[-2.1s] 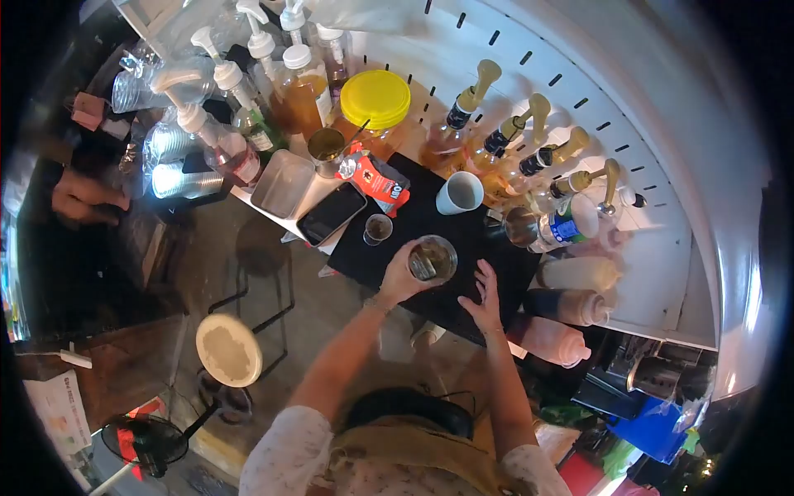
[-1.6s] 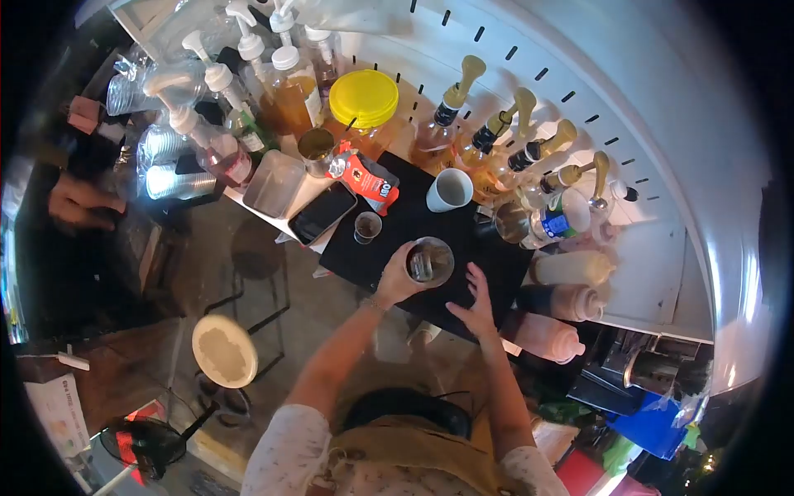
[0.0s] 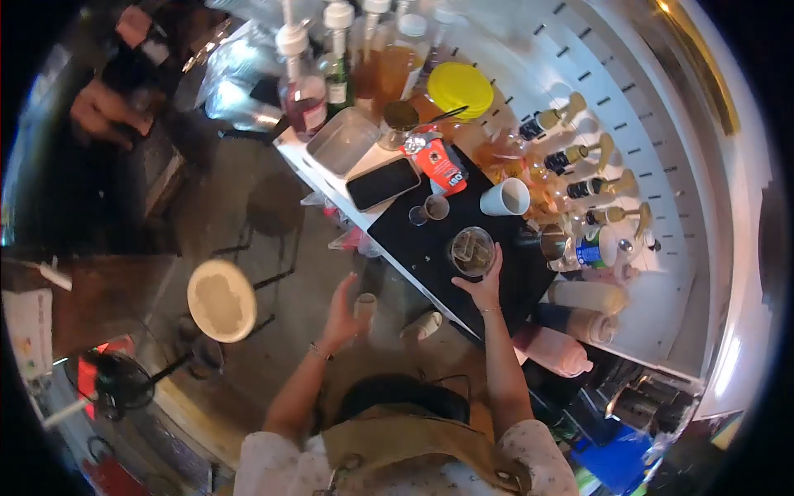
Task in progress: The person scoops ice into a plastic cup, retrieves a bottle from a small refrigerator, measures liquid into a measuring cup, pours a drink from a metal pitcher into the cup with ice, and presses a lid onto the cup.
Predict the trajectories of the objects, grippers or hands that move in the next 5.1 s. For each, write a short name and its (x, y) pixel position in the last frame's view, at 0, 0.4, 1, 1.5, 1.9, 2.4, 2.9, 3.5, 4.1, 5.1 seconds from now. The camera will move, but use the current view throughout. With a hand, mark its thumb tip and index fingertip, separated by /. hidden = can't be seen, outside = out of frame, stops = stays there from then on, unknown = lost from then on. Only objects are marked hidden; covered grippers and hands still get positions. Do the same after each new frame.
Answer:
small stainless steel pitcher: (547, 243) (547, 243) (547, 243) (547, 243) (547, 243) (547, 243) (547, 243) (558, 288) (553, 470) hidden
left hand: (371, 314)/(350, 275) (350, 321)/(327, 290) (343, 321)/(319, 294) (346, 321)/(323, 291) (347, 319)/(326, 289) (409, 332)/(406, 295) (568, 299)/(566, 257) (559, 304)/(558, 282) (540, 480)/(565, 462) (560, 458)/(575, 459)
right hand: (454, 278)/(496, 245) (455, 253)/(488, 236) (460, 260)/(492, 238) (466, 258)/(499, 237) (461, 261)/(495, 239) (472, 326)/(509, 297) (486, 441)/(496, 433) (476, 472)/(477, 469) (574, 469)/(570, 466) (576, 464)/(579, 461)

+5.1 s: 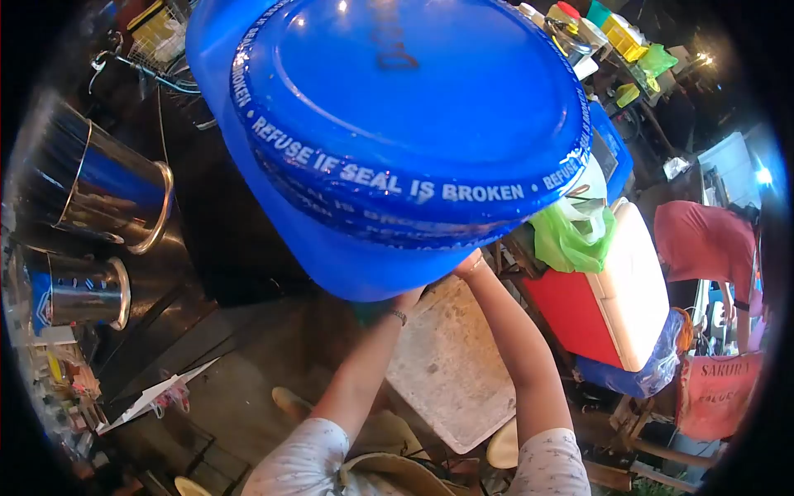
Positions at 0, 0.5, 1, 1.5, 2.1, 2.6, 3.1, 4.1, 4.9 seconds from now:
small stainless steel pitcher: hidden hidden hidden (421, 290) (229, 467) outside (107, 459) (89, 444) (81, 393)
left hand: (428, 268)/(417, 249) (430, 275)/(401, 247) (436, 273)/(424, 261) (424, 307)/(403, 273) (254, 493)/(195, 444) outside (138, 495)/(130, 489) (101, 458)/(94, 445) (95, 392)/(84, 382)
right hand: (431, 250)/(421, 243) (433, 251)/(421, 244) (432, 240)/(423, 222) (426, 230)/(424, 223) (264, 458)/(216, 408) outside (110, 466)/(100, 452) (93, 454)/(86, 443) (83, 402)/(79, 393)

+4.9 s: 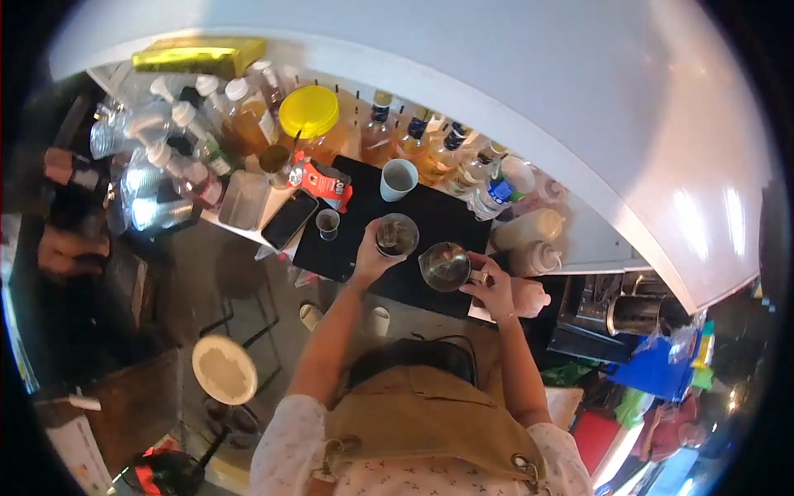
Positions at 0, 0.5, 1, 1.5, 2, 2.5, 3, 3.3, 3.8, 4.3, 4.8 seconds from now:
small stainless steel pitcher: (445, 267) (447, 255) (433, 242) (420, 234) (417, 233) (417, 234) (419, 234) (423, 235) (437, 210) (428, 191) (427, 188)
left hand: (403, 257)/(380, 219) (405, 258)/(379, 223) (405, 256)/(379, 224) (402, 258)/(377, 224) (403, 259)/(376, 224) (403, 259)/(376, 223) (403, 260)/(376, 223) (400, 266)/(370, 226) (372, 297)/(346, 269) (353, 309)/(336, 277) (351, 305)/(336, 271)
right hand: (460, 290)/(478, 283) (463, 277)/(471, 263) (449, 258)/(455, 240) (433, 250)/(435, 230) (431, 246)/(434, 226) (433, 245)/(434, 229) (436, 245)/(435, 226) (447, 248)/(453, 232) (446, 211)/(464, 204) (417, 180)/(431, 158) (419, 175)/(431, 154)

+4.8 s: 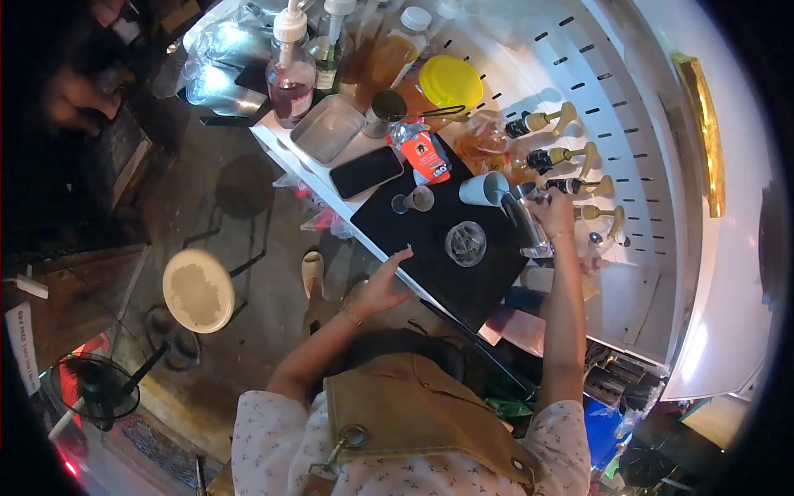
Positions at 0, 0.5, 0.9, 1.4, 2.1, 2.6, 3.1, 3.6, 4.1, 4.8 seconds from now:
clear plastic cup with ice: (466, 243) (467, 243) (470, 247) (469, 248) (469, 247) (460, 247) (463, 241) (483, 243) (494, 247) (490, 246)
small stainless steel pitcher: (526, 218) (521, 230) (513, 247) (515, 253) (516, 253) (510, 251) (491, 258) (484, 254) (479, 252) (487, 257)
left hand: (409, 291)/(410, 253) (464, 265)/(459, 223) (469, 266)/(464, 231) (467, 264)/(461, 229) (468, 264)/(461, 227) (459, 265)/(453, 227) (463, 261)/(453, 219) (472, 257)/(479, 218) (476, 249)/(502, 227) (477, 260)/(494, 223)
right hand: (527, 205)/(543, 192) (530, 252)/(545, 254) (527, 268)/(539, 254) (521, 272)/(530, 252) (505, 277)/(511, 258) (514, 273)/(525, 258) (493, 278)/(499, 282) (486, 278)/(500, 284) (482, 277)/(494, 283) (490, 280)/(503, 287)

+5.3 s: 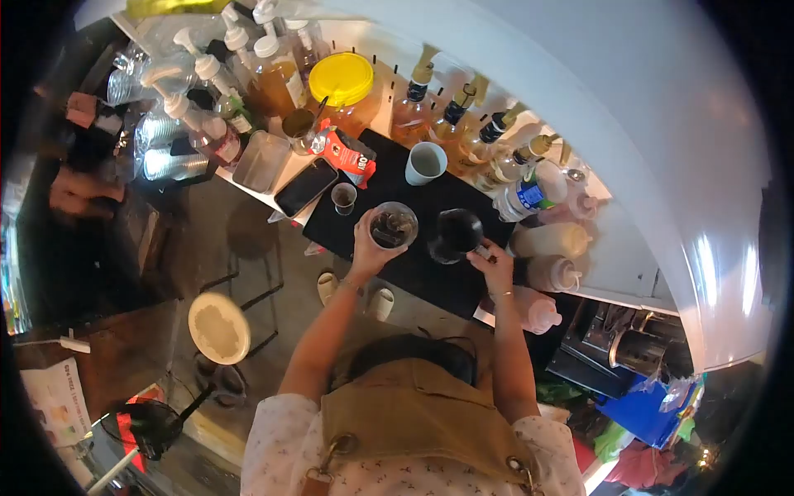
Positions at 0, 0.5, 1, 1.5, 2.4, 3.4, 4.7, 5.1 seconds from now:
small stainless steel pitcher: (455, 236) (449, 227) (434, 230) (414, 225) (389, 222) (380, 228) (455, 224) (467, 230)
left hand: (402, 249)/(377, 209) (398, 248)/(367, 208) (331, 297)/(310, 282) (336, 334)/(325, 327) (340, 337)/(333, 334) (340, 334)/(334, 333) (396, 242)/(373, 211) (337, 280)/(301, 255)
right hand: (464, 257)/(482, 264) (462, 248)/(470, 248) (454, 242)/(464, 232) (431, 232)/(430, 210) (409, 230)/(400, 213) (392, 237)/(380, 223) (473, 240)/(482, 240) (454, 263)/(478, 251)

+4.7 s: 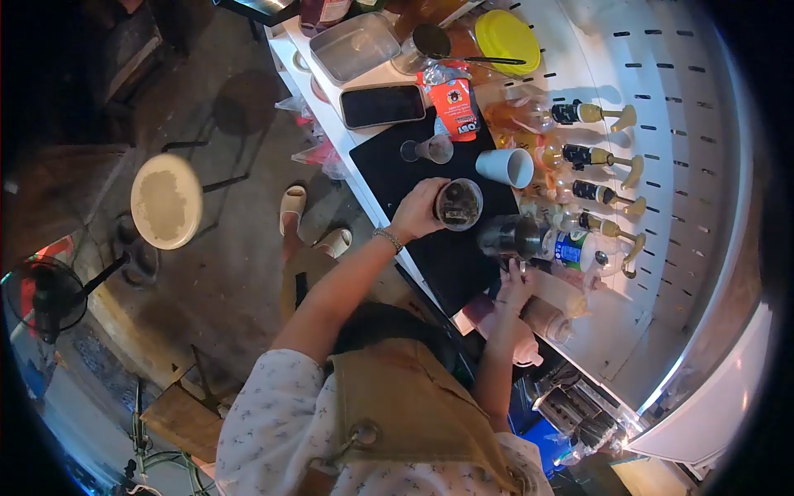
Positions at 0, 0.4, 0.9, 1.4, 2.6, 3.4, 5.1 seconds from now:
left hand: (451, 223)/(449, 181) (376, 232)/(350, 182) (407, 232)/(416, 206) (258, 202)/(268, 187) outside unknown
right hand: (512, 261)/(518, 265) (480, 269)/(501, 268) (417, 292)/(424, 280) (417, 271)/(417, 253) (509, 236)/(518, 226) outside outside

